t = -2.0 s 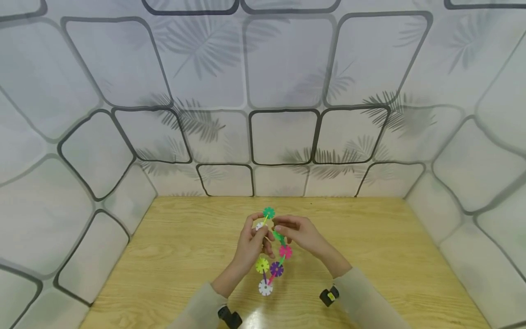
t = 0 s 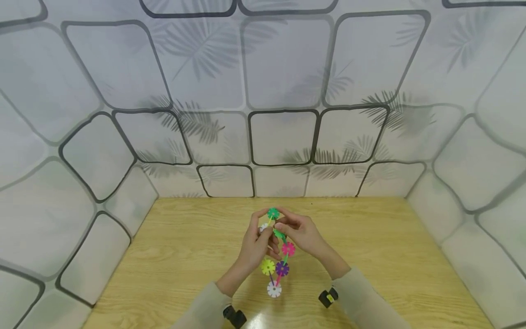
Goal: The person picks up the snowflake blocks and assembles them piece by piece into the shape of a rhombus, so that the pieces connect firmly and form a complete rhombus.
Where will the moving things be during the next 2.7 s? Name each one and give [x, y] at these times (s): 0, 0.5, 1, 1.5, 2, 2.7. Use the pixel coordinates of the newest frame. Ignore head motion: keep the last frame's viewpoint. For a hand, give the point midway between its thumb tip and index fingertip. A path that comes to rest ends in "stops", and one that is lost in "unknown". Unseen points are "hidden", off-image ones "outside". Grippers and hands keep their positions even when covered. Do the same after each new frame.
multicolored snowflake block rhombus: [275, 251] [277, 250] [277, 248] [276, 245] stops

